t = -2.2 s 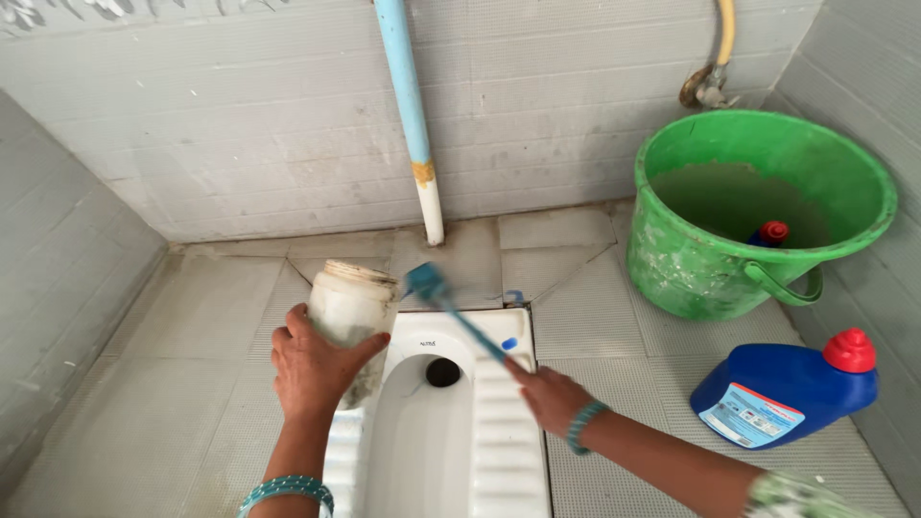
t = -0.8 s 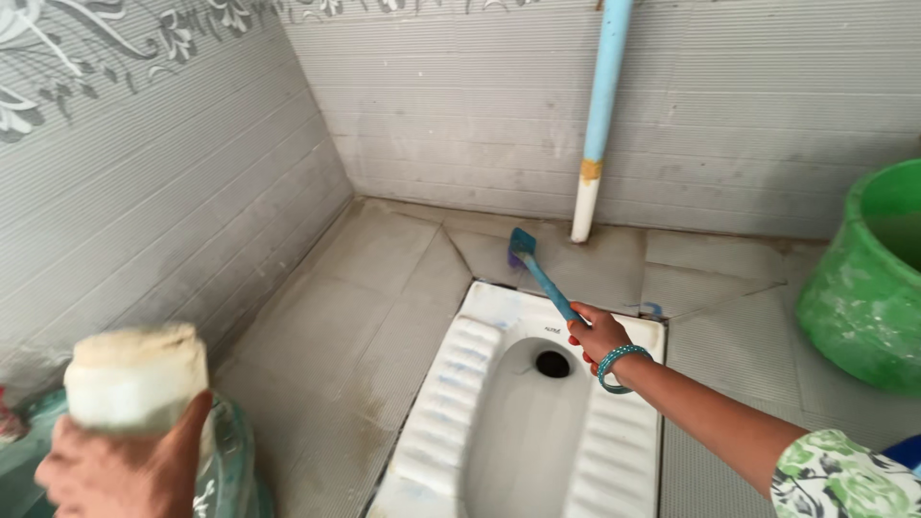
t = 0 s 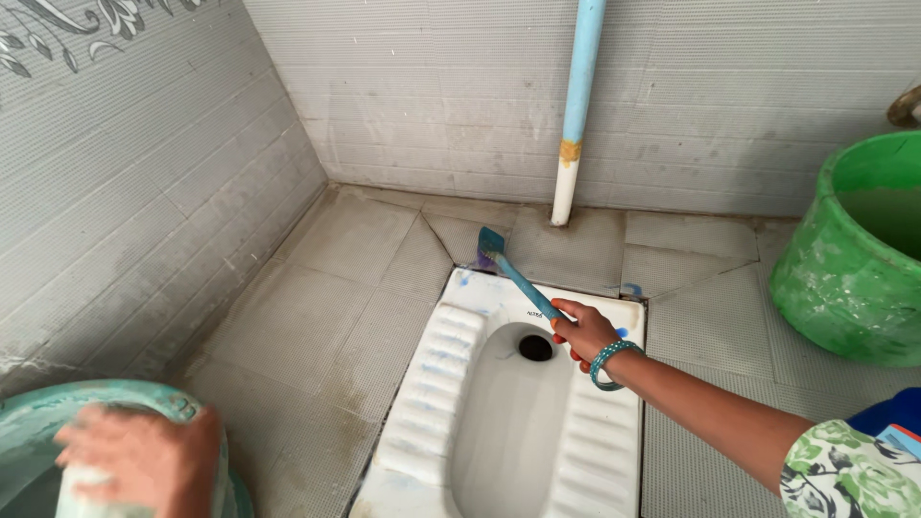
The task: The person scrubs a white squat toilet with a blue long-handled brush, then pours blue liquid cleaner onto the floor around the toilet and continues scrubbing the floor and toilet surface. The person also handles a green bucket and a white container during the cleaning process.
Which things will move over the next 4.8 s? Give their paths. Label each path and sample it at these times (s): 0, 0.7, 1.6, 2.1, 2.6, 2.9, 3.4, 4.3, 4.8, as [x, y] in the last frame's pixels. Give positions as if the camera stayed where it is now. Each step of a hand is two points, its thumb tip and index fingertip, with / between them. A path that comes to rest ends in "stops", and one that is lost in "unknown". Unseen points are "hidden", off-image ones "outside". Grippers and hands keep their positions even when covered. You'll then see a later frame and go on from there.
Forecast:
blue long-handled toilet brush: [528, 289] [542, 303] [552, 288] [562, 257] [608, 260] [581, 246] [568, 298] [603, 318] [669, 352]
left hand: [212, 405]/[83, 407] [376, 319]/[308, 287] [428, 301]/[395, 288] [435, 297]/[406, 284] [443, 301]/[414, 287] [457, 301]/[431, 286] [458, 298]/[430, 283] [480, 303]/[453, 284] [476, 303]/[451, 282]
right hand: [555, 325]/[555, 303] [583, 353]/[575, 329] [600, 339]/[588, 310] [578, 305]/[577, 278] [681, 314]/[647, 281] [627, 297]/[603, 267] [624, 357]/[599, 327] [660, 389]/[646, 350] [721, 432]/[714, 388]

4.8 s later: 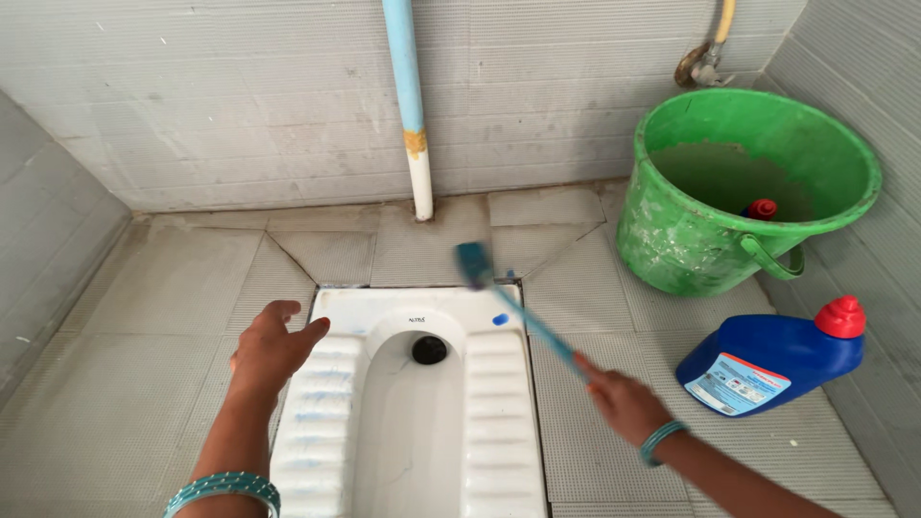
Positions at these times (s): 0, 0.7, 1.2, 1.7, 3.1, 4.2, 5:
blue long-handled toilet brush: [535, 325] [485, 250] [486, 255] [481, 245] [535, 244] [528, 273] [564, 318]
left hand: [326, 326]/[295, 308] [363, 308]/[331, 293] [375, 309]/[347, 292] [373, 311]/[346, 298] [368, 314]/[338, 299] [367, 317]/[336, 300] [365, 322]/[335, 302]
right hand: [590, 388]/[578, 349] [513, 301]/[514, 271] [514, 306]/[514, 276] [504, 295]/[505, 267] [551, 300]/[555, 270] [562, 334]/[560, 298] [621, 387]/[611, 345]

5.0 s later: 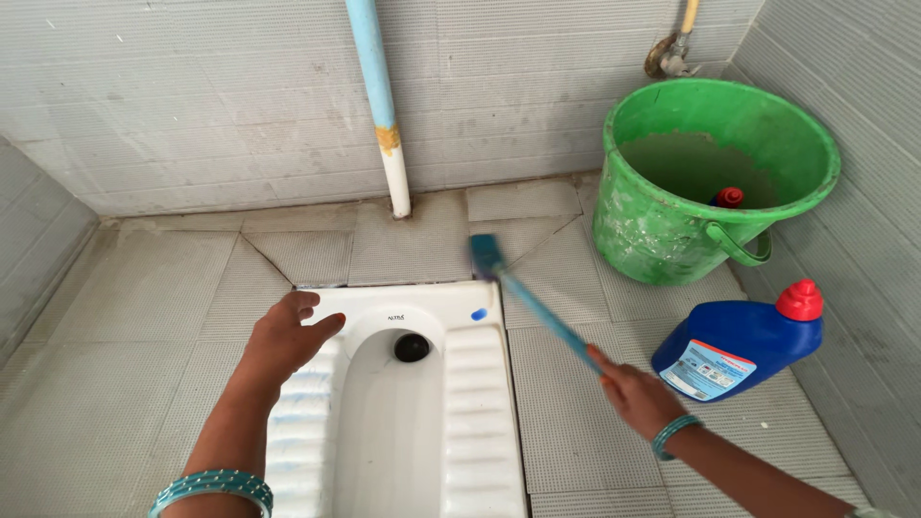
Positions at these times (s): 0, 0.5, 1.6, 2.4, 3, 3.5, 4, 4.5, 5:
blue long-handled toilet brush: [544, 312] [539, 279] [518, 261] [439, 310] [379, 347] [506, 331] [562, 336] [563, 345] [546, 340]
left hand: [340, 320]/[311, 300] [352, 318]/[324, 298] [330, 333]/[302, 316] [293, 338]/[269, 325] [315, 333]/[286, 317] [313, 333]/[288, 318] [334, 330]/[307, 313] [340, 327]/[315, 309] [342, 331]/[315, 312]
right hand: [600, 380]/[590, 337] [581, 334]/[577, 302] [545, 322]/[546, 284] [501, 355]/[482, 321] [449, 380]/[424, 351] [569, 388]/[549, 346] [633, 401]/[611, 358] [637, 412]/[613, 368] [622, 411]/[598, 366]

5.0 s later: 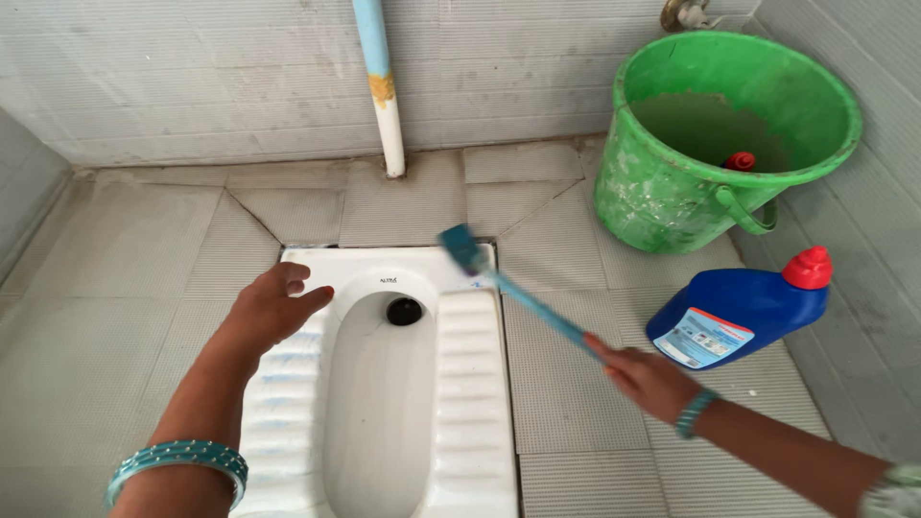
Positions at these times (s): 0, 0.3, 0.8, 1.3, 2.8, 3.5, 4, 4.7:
blue long-handled toilet brush: [538, 307] [574, 317] [559, 313] [576, 327] [533, 309] [576, 317] [554, 317] [558, 299]
left hand: [329, 293]/[302, 274] [333, 292]/[306, 272] [334, 294]/[308, 274] [335, 297]/[308, 276] [335, 304]/[308, 285] [333, 307]/[307, 289] [330, 311]/[307, 292] [323, 313]/[300, 296]
right hand: [611, 376]/[589, 333] [651, 384]/[627, 341] [634, 380]/[612, 336] [646, 400]/[627, 351] [607, 376]/[586, 334] [660, 388]/[637, 345] [634, 383]/[610, 341] [630, 361]/[605, 319]

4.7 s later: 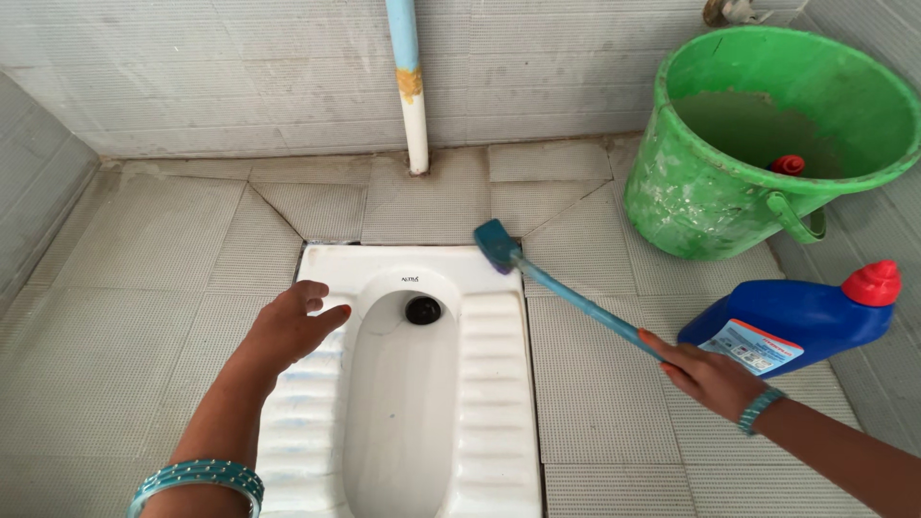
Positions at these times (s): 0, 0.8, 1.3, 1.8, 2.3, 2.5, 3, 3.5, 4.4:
blue long-handled toilet brush: [583, 304] [525, 293] [578, 270] [483, 253] [471, 259] [510, 233] [486, 225] [483, 209] [556, 219]
left hand: [344, 312]/[320, 293] [348, 309]/[324, 289] [356, 304]/[332, 284] [375, 302]/[347, 283] [378, 302]/[352, 282] [382, 299]/[356, 281] [396, 254]/[372, 244] [395, 257]/[370, 250] [412, 267]/[386, 255]
right hand: [657, 371]/[633, 326] [586, 364]/[571, 321] [617, 337]/[611, 294] [544, 309]/[531, 275] [530, 316]/[518, 281] [550, 290]/[548, 255] [521, 278]/[519, 248] [523, 265]/[521, 235] [569, 281]/[577, 251]

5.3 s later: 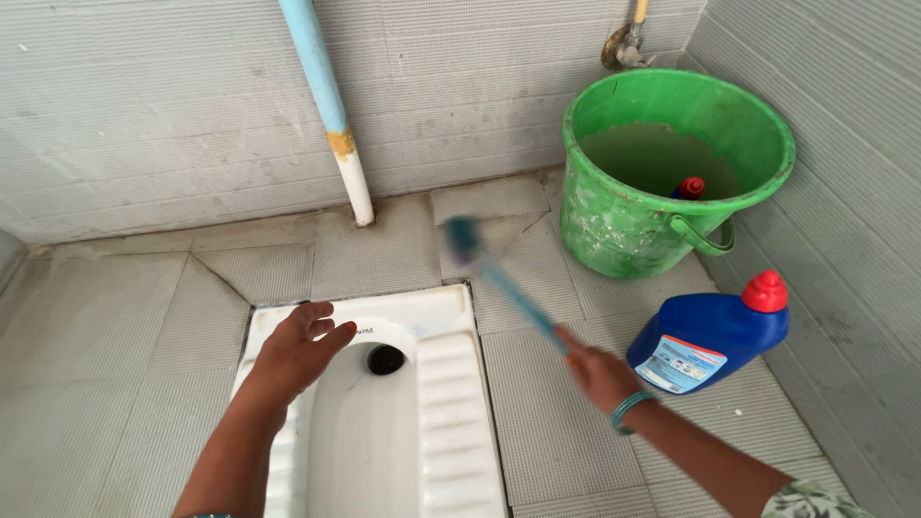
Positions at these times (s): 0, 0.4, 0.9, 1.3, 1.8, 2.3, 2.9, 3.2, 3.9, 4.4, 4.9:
blue long-handled toilet brush: [520, 299] [499, 341] [508, 334] [499, 317] [486, 309] [497, 331] [542, 336] [542, 334] [498, 328] [509, 354] [531, 347]
left hand: [350, 326]/[325, 311] [349, 329]/[324, 314] [352, 339]/[324, 320] [354, 341]/[327, 323] [358, 340]/[330, 322] [353, 344]/[326, 327] [345, 345]/[319, 324] [341, 349]/[313, 328] stops
right hand: [567, 358]/[559, 321] [561, 402]/[548, 361] [569, 392]/[556, 350] [556, 371]/[545, 332] [545, 359]/[533, 320] [561, 382]/[547, 343] [605, 410]/[588, 365] [607, 405]/[588, 363] [565, 387]/[545, 347] [583, 402]/[559, 360] [610, 396]/[581, 358]

